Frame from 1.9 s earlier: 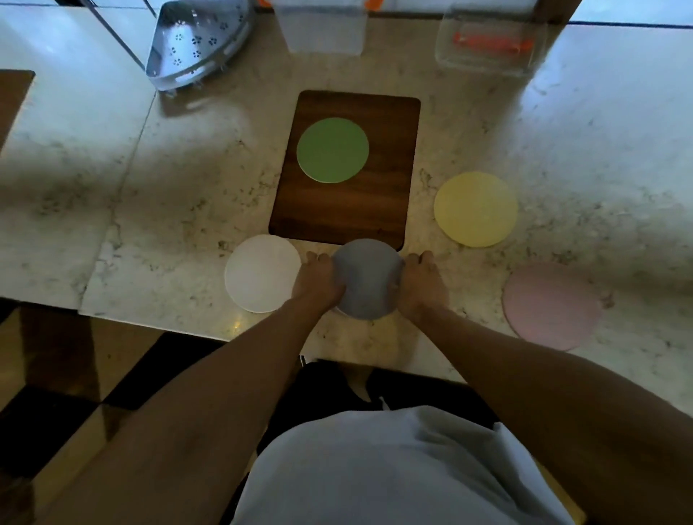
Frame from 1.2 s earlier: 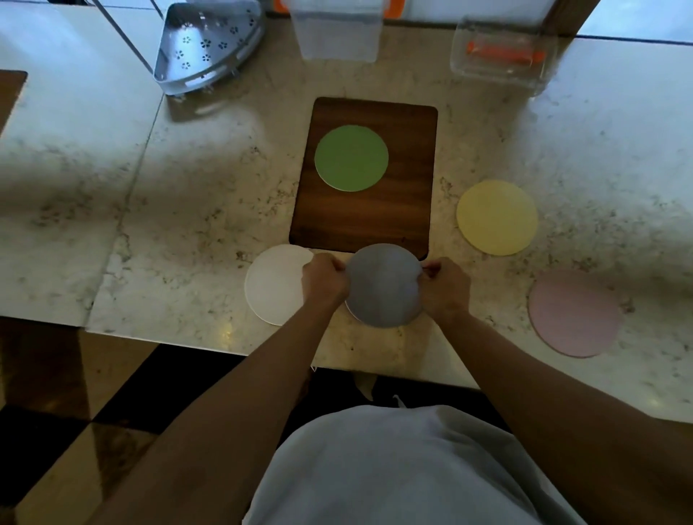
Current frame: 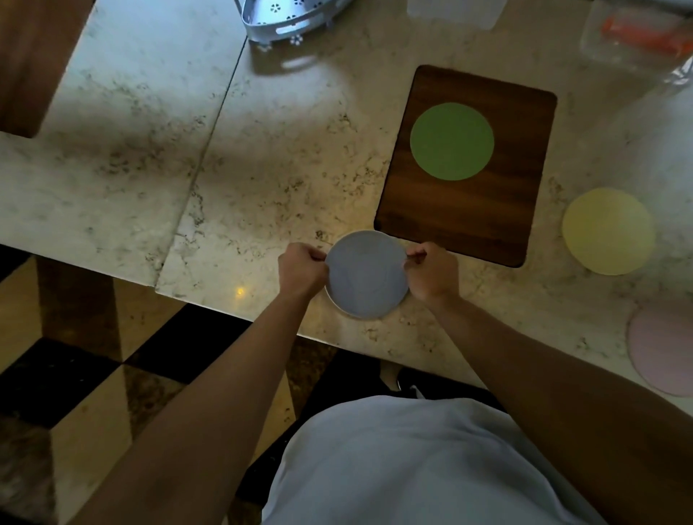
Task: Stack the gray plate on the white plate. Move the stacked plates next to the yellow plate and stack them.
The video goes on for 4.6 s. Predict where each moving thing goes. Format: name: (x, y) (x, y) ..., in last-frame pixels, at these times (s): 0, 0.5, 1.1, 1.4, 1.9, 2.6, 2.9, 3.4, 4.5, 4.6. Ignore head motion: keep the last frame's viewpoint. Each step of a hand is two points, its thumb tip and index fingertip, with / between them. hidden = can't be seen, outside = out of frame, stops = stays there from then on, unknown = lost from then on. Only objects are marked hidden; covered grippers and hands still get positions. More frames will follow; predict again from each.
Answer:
gray round plate: (367, 275) (365, 274) (368, 273) (368, 273) (368, 275) (389, 273) (446, 278) (612, 329) (688, 347) (689, 347)
left hand: (323, 269)/(329, 263) (321, 263)/(326, 265) (322, 263)/(326, 263) (322, 262)/(324, 267) (328, 261)/(325, 266) (353, 258)/(355, 261) (414, 256)/(419, 258) (576, 303)/(582, 305) (657, 323)/(656, 329) (661, 322)/(652, 332)
right hand: (412, 258)/(410, 252) (406, 259)/(407, 254) (407, 257)/(409, 253) (406, 253)/(408, 257) (409, 260)/(412, 273) (429, 266)/(424, 275) (497, 278)/(491, 277) (670, 333)/(656, 330) outside outside

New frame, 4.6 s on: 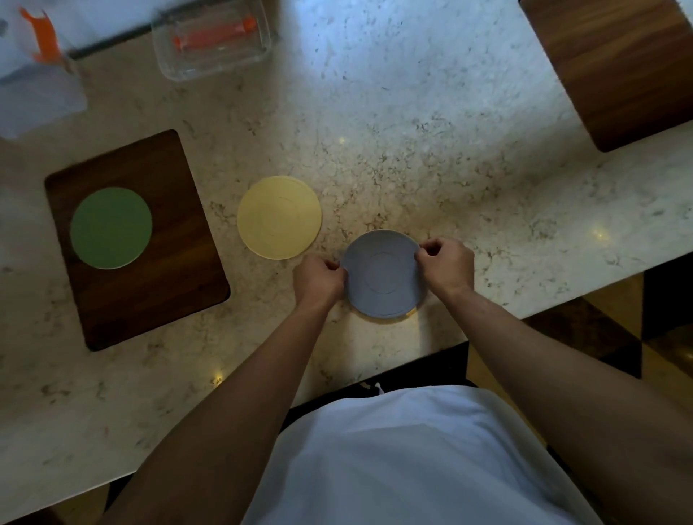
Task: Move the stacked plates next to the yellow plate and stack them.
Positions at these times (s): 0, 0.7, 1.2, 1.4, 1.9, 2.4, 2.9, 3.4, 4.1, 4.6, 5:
gray round plate: (383, 274) (383, 274) (383, 278) (378, 277) (318, 251) (280, 219) (275, 215) stops
left hand: (345, 272)/(343, 285) (336, 275)/(334, 279) (341, 278)/(340, 280) (337, 277)/(338, 276) (275, 257)/(273, 253) (241, 232)/(239, 227) (235, 225)/(232, 221) (237, 225)/(237, 225) (232, 221)/(236, 229) (235, 223)/(237, 225) (238, 222)/(236, 224)
right hand: (421, 249)/(421, 247) (424, 250)/(423, 254) (416, 255)/(421, 269) (415, 253)/(413, 259) (350, 219)/(348, 223) (311, 189)/(309, 193) (303, 184)/(301, 189) (305, 185)/(306, 192) (304, 183)/(307, 190) (306, 185)/(305, 195) (302, 186)/(308, 202)

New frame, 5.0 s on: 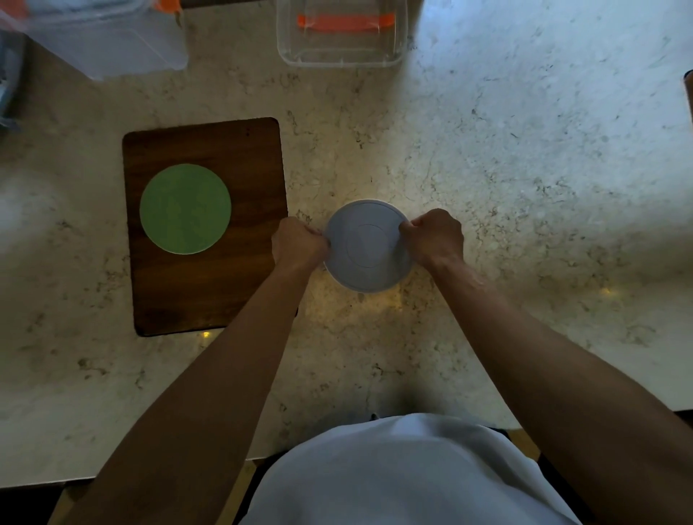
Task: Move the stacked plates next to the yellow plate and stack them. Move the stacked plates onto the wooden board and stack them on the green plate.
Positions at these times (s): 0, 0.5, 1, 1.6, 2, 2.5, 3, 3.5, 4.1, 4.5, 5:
gray round plate: (368, 246) (355, 257) (290, 291) (175, 263) (171, 221) (177, 208) (179, 208) (187, 209) (166, 229) (133, 262) (65, 208)
left hand: (324, 241)/(322, 243) (308, 261)/(307, 262) (238, 299)/(241, 306) (122, 257)/(123, 254) (125, 224)/(118, 219) (129, 209)/(132, 207) (130, 208)/(128, 209) (148, 200)/(141, 205) (120, 221)/(112, 231) (84, 250)/(82, 262) (6, 193)/(10, 197)
right hand: (406, 224)/(408, 244) (394, 242)/(391, 252) (333, 268)/(326, 273) (214, 248)/(223, 257) (207, 199)/(215, 208) (212, 186)/(212, 201) (218, 186)/(214, 204) (214, 187)/(219, 202) (201, 207)/(211, 213) (161, 234)/(155, 241) (92, 176)/(101, 189)

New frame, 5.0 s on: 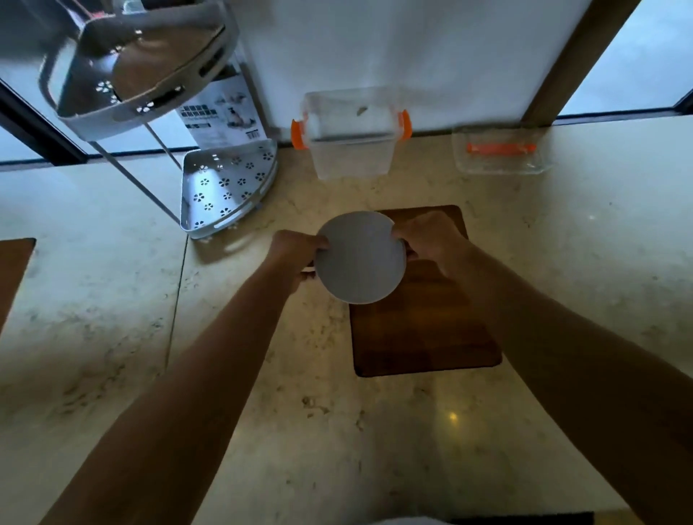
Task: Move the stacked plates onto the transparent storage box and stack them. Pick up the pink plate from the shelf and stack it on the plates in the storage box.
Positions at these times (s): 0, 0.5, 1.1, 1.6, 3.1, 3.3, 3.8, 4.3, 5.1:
gray round plate: (361, 257) (350, 109) (343, 74) (346, 104) (347, 103) (347, 102) (340, 87) stops
left hand: (328, 244)/(322, 248) (319, 119)/(317, 116) (314, 89)/(315, 83) (317, 114)/(317, 107) (321, 107)/(314, 99) (320, 105)/(313, 96) (303, 96)/(289, 79) (220, 50)/(216, 35) (180, 56)/(196, 69)
right hand: (392, 234)/(397, 243) (385, 102)/(385, 108) (374, 74)/(375, 73) (375, 108)/(378, 102) (376, 102)/(381, 98) (375, 104)/(382, 94) (338, 89)/(341, 68) (231, 45)/(242, 64) (199, 60)/(210, 78)

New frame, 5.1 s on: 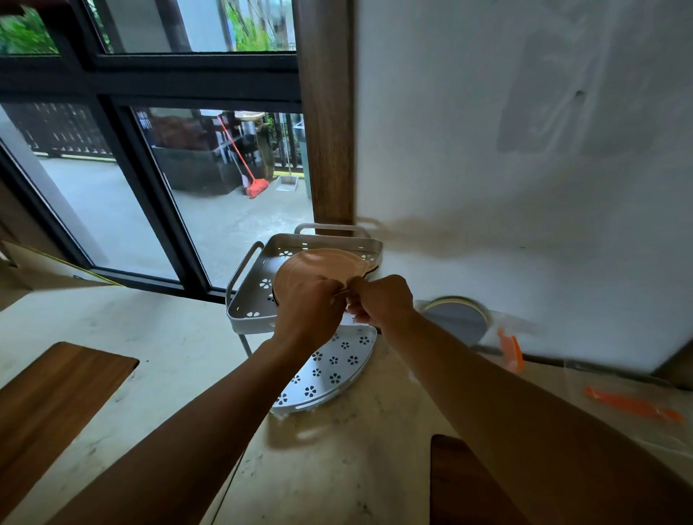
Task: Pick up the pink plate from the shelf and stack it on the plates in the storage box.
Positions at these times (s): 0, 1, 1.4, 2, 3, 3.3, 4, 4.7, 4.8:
pink lettered plate with tab: (319, 273) (395, 278) (486, 313) (492, 322) (455, 326) stops
left hand: (340, 287)/(347, 295) (423, 284)/(418, 262) (442, 289)/(420, 242) (462, 288)/(461, 286) (435, 305)/(434, 304) (431, 307)/(431, 306) (433, 307)/(430, 302) stops
right hand: (349, 283)/(352, 296) (426, 242)/(420, 253) (559, 259)/(545, 267) (580, 284)/(566, 287) (494, 308)/(490, 308) (489, 312)/(487, 311) (482, 312)/(483, 309) (480, 316)/(486, 315) (483, 313)/(488, 313)

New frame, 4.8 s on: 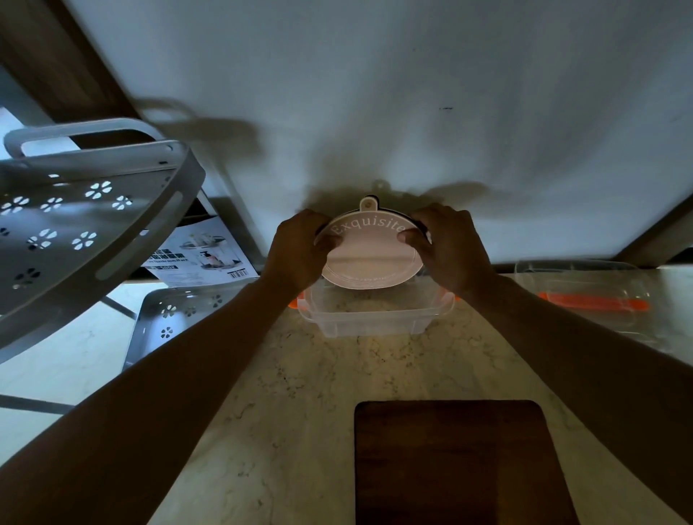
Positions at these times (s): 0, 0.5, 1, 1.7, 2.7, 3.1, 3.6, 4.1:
left hand: (337, 233)/(333, 227) (339, 247)/(338, 242) (340, 242)/(339, 237) (335, 243)/(334, 239) (333, 241)/(331, 236) (335, 240)/(330, 238) (333, 239)/(331, 231) (339, 238)/(331, 229)
right hand: (402, 230)/(411, 227) (401, 246)/(408, 238) (398, 251)/(405, 239) (407, 243)/(405, 232) (407, 245)/(403, 235) (403, 240)/(401, 233) (402, 237)/(400, 226) (401, 234)/(400, 218)

